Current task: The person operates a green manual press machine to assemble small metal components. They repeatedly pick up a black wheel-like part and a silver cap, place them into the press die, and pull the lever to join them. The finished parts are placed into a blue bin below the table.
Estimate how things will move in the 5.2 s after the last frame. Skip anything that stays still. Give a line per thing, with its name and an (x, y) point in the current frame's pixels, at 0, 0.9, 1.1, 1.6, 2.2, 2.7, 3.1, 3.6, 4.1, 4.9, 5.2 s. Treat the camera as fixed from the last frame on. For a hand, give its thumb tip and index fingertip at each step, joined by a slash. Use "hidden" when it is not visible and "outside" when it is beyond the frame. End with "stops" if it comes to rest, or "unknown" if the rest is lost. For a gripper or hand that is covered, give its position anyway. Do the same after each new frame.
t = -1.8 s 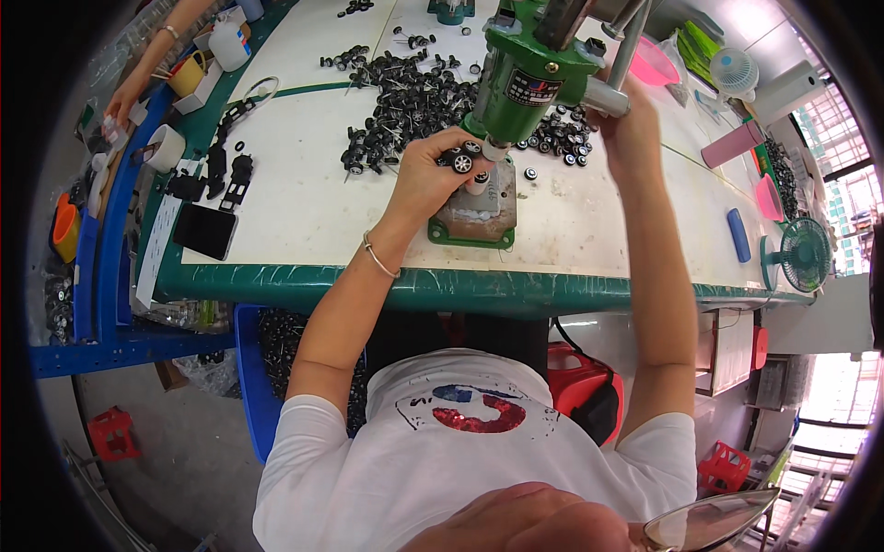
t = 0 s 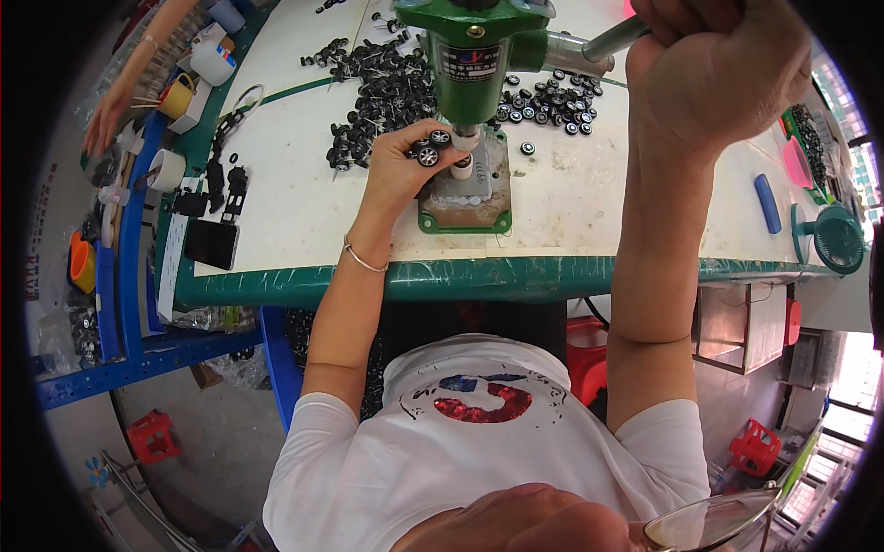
metal press lever: (624, 33) (649, 40) (601, 2) outside outside outside outside outside outside (575, 38) (561, 26)
bunch of black wheels on axles: (432, 149) (437, 139) (424, 127) (290, 313) hidden hidden hidden hidden hidden hidden hidden
small black wheel: (526, 149) (526, 149) (526, 149) (526, 149) (529, 152) (461, 158) stops
black wheel with metal axle: hidden hidden hidden hidden (395, 146) (396, 153) (389, 138) (470, 126) hidden hidden hidden
left hand: (463, 155)/(456, 138) (467, 147)/(464, 134) (447, 132)/(447, 128) (308, 326)/(301, 308) (399, 160)/(392, 149) (392, 162)/(393, 141) (395, 154)/(396, 148) (474, 142)/(477, 133) (477, 146)/(481, 137) (472, 153)/(473, 144) (472, 151)/(466, 121)

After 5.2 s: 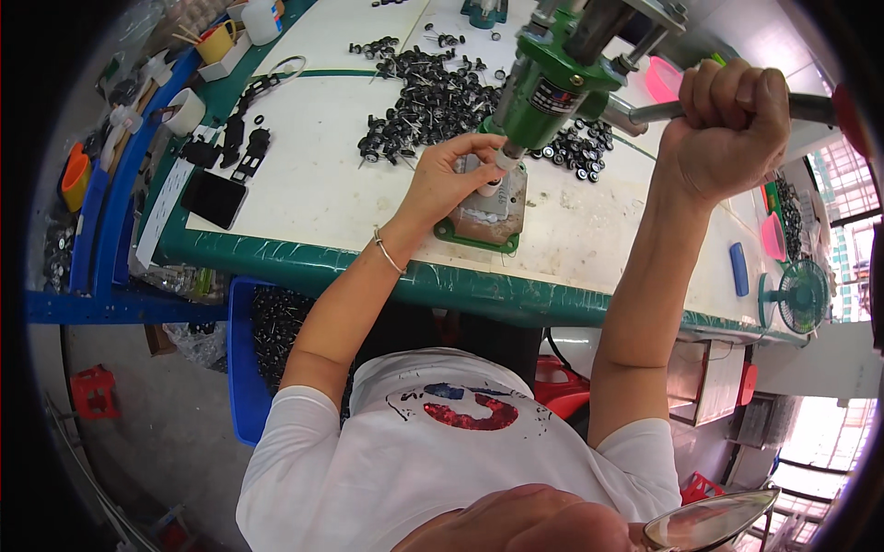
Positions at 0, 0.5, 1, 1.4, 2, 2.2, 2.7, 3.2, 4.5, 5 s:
metal press lever: (666, 110) (660, 85) (657, 64) (653, 66) (653, 66) (653, 66) (653, 66) (649, 74) (661, 108) (649, 71)
black wheel with metal axle: hidden hidden (415, 155) (405, 141) (428, 155) (432, 160) (464, 159) (471, 159) (466, 168) (402, 153)
small black wheel: hidden hidden hidden (565, 160) (498, 171) (492, 177) (494, 180) (494, 180) (494, 180) hidden
black wheel with metal axle: hidden hidden hidden (447, 151) (471, 145) (475, 152) (505, 158) hidden hidden (412, 148)
left hand: (500, 174)/(500, 146) (497, 169)/(503, 151) (426, 168)/(422, 157) (441, 151)/(437, 146) (468, 158)/(468, 150) (470, 165)/(470, 160) (503, 169)/(501, 163) (508, 170)/(511, 161) (501, 175)/(507, 158) (427, 155)/(427, 147)
right hand: (771, 74)/(748, 126) (727, 0)/(712, 19) (664, 55)/(645, 52) (560, 168)/(563, 157) (502, 186)/(503, 166) (494, 190)/(496, 172) (576, 136)/(567, 127) outside (766, 72)/(749, 125) (689, 9)/(665, 13)

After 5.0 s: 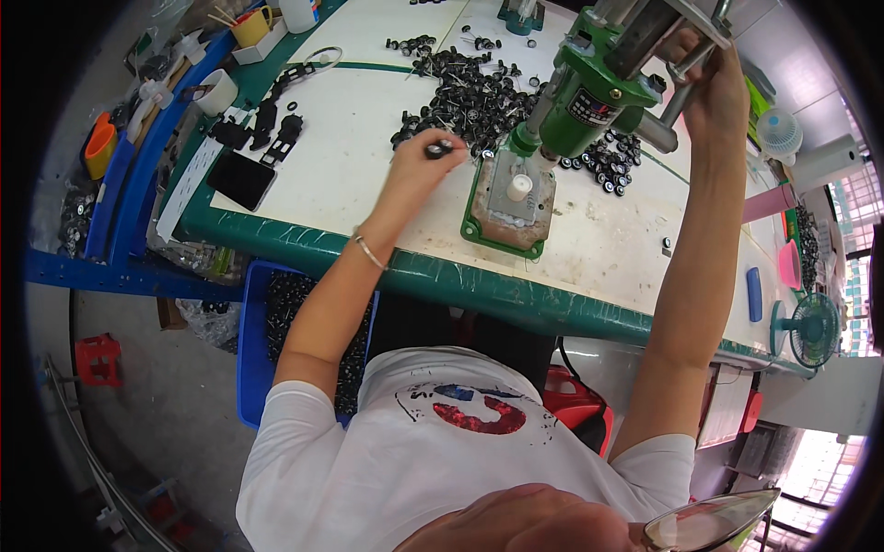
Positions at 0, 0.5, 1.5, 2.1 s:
black wheel with metal axle: (435, 150) (435, 153) (421, 171) (363, 167)
black wheel with metal axle: (446, 146) (447, 151) (431, 169) (379, 151)
small black wheel: hidden (621, 188) (601, 180) (527, 179)
left hand: (460, 155)/(461, 147) (452, 156)/(445, 145) (440, 179)/(427, 173) (394, 156)/(395, 150)
right hand: (722, 32)/(700, 35) (608, 188)/(615, 179) (602, 193)/(607, 179) (524, 193)/(523, 174)

